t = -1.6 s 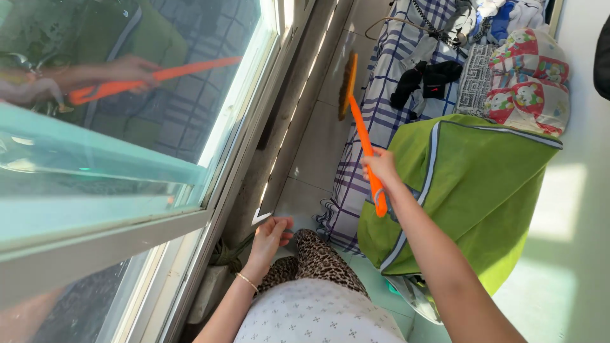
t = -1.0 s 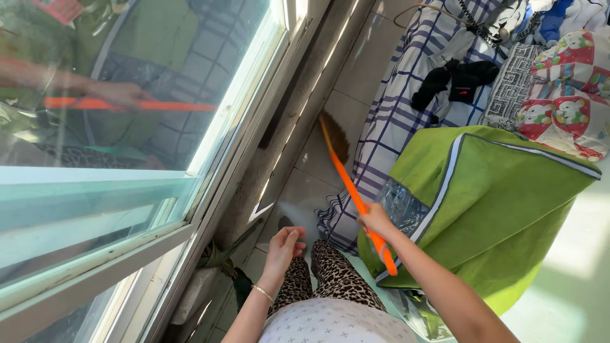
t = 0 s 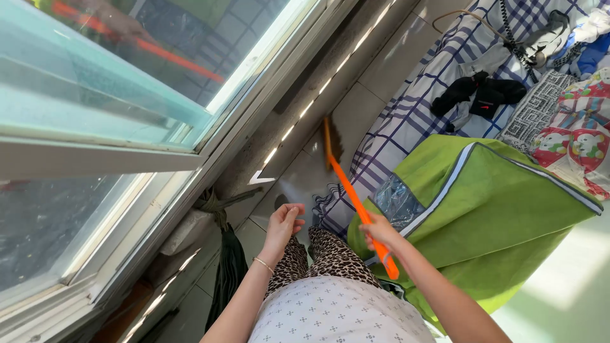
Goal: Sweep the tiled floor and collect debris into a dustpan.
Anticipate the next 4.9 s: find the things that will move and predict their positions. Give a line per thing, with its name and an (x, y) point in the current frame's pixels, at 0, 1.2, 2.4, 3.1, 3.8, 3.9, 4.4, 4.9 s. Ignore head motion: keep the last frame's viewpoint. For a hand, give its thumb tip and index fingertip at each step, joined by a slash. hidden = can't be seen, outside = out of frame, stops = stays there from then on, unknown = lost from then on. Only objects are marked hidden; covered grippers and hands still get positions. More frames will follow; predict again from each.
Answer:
orange broom with brown bristles: (349, 189) (345, 256) (328, 278) (320, 315) (288, 331) (292, 329) outside outside
left hand: (295, 208)/(303, 208) (265, 316)/(273, 307) outside outside outside outside outside outside
right hand: (362, 225)/(363, 211) (382, 295)/(374, 269) (374, 310)/(364, 283) (358, 335)/(343, 307) (326, 337)/(316, 324) (341, 341)/(330, 325) outside outside

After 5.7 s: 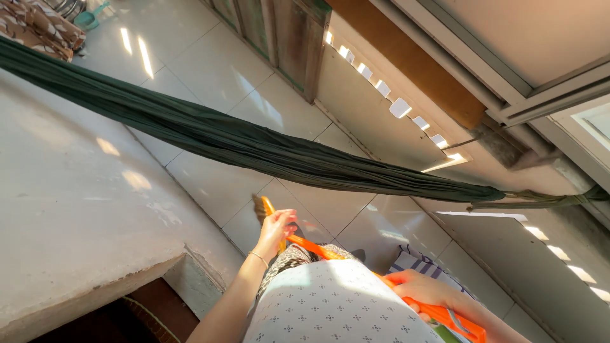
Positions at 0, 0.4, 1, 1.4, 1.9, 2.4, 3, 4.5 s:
orange broom with brown bristles: (322, 252) (341, 235) (328, 123) (301, 116) (300, 149) (304, 138) (239, 99) (188, 31)
left hand: (289, 212)/(294, 212) (265, 219)/(271, 217) (258, 205)/(265, 204) (245, 171)/(252, 171) (249, 151)/(255, 153) (215, 133)/(223, 136) (179, 128)/(189, 129) (128, 61)/(139, 64)
right hand: (389, 295)/(372, 289) (426, 292)/(406, 262) (361, 168)/(356, 147) (329, 142)/(325, 133) (330, 164)/(328, 162) (330, 165)/(330, 163) (262, 130)/(265, 121) (195, 46)/(201, 50)

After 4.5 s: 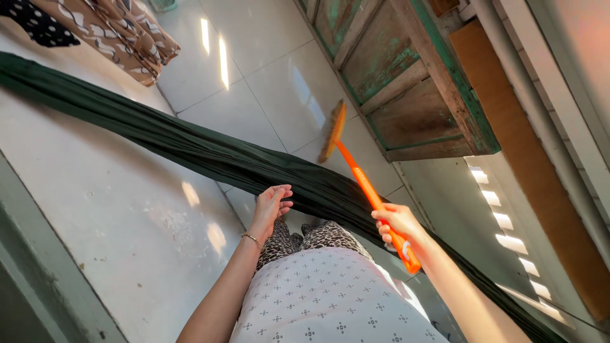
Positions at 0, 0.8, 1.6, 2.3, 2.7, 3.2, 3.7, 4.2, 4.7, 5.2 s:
orange broom with brown bristles: (362, 180) (313, 155) (197, 101) (302, 112) (223, 95) (216, 96) (259, 83) (192, 94) (206, 76) (205, 89)
left hand: (282, 188)/(289, 188) (229, 156)/(238, 157) (199, 114)/(210, 115) (215, 116)/(225, 117) (208, 104)/(218, 105) (162, 124)/(167, 121) (147, 137)/(147, 136) (165, 116)/(169, 113) (177, 111)/(184, 110) (182, 109)/(189, 108)
right hand: (373, 211)/(372, 209) (323, 188)/(323, 188) (221, 117)/(223, 120) (313, 140)/(314, 143) (253, 125)/(255, 126) (246, 111)/(250, 113) (268, 114)/(272, 115) (222, 105)/(224, 99) (235, 89)/(240, 87) (233, 110)/(233, 105)

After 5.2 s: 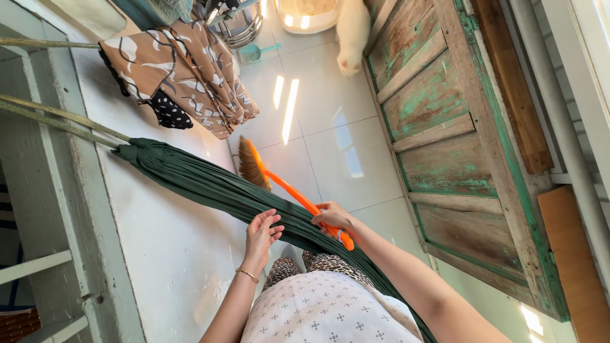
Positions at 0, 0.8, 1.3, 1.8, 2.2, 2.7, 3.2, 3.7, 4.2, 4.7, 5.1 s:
orange broom with brown bristles: (291, 191) (327, 187) (285, 171) (338, 153) (278, 147) (326, 60) (345, 32) (353, 82) (328, 97) (352, 160) (357, 164)
left hand: (270, 216)/(275, 212) (281, 205)/(285, 201) (275, 168)/(279, 166) (260, 129)/(265, 129) (259, 113)/(260, 110) (261, 100)/(260, 100) (280, 88)/(280, 89) (276, 77)/(279, 80) (285, 78)/(290, 81) (290, 96)/(295, 100) (320, 122)/(324, 125)
right hand: (313, 221)/(310, 208) (338, 224)/(337, 218) (307, 200)/(307, 193) (336, 189)/(338, 188) (300, 175)/(298, 165) (337, 84)/(339, 86) (341, 56)/(344, 59) (345, 103)/(345, 104) (323, 133)/(325, 131) (330, 194)/(339, 190) (342, 202)/(343, 199)

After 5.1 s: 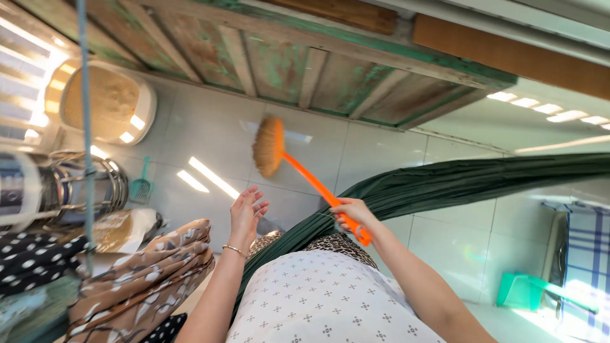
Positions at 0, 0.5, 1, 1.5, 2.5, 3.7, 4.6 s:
orange broom with brown bristles: (307, 176) (430, 194) (295, 194) (399, 186) (407, 187) (348, 190) (203, 187)
left hand: (252, 193)/(256, 189) (296, 193)/(298, 188) (272, 199)/(274, 193) (271, 197)/(275, 193) (269, 195)/(273, 191) (203, 205)/(206, 201) (175, 223)/(178, 218)
right hand: (333, 211)/(331, 205) (429, 224)/(430, 222) (321, 222)/(317, 218) (392, 213)/(394, 214) (394, 209)/(399, 210) (349, 224)/(351, 221) (232, 200)/(229, 192)

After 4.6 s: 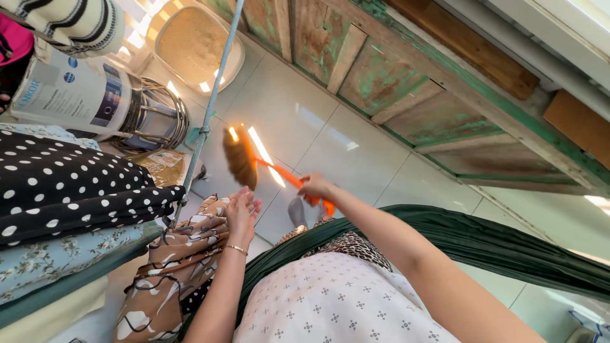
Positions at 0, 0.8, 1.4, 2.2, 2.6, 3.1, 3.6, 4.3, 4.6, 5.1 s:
orange broom with brown bristles: (276, 170) (371, 172) (294, 185) (397, 211) (308, 197) (424, 216) (544, 288) outside (482, 298) (488, 271)
left hand: (245, 195)/(247, 190) (268, 183)/(272, 178) (268, 186)/(272, 182) (245, 172)/(246, 172) (261, 175)/(264, 175) (272, 179)/(276, 178) (352, 164)/(353, 164) (438, 176)/(436, 178) (470, 170)/(464, 173) (511, 157)/(503, 161)
right hand: (299, 193)/(296, 182) (384, 207)/(383, 204) (317, 222)/(313, 205) (401, 249)/(403, 236) (333, 243)/(333, 224) (417, 241)/(417, 242) (509, 315)/(510, 307) outside (461, 324)/(464, 319) (451, 291)/(449, 287)

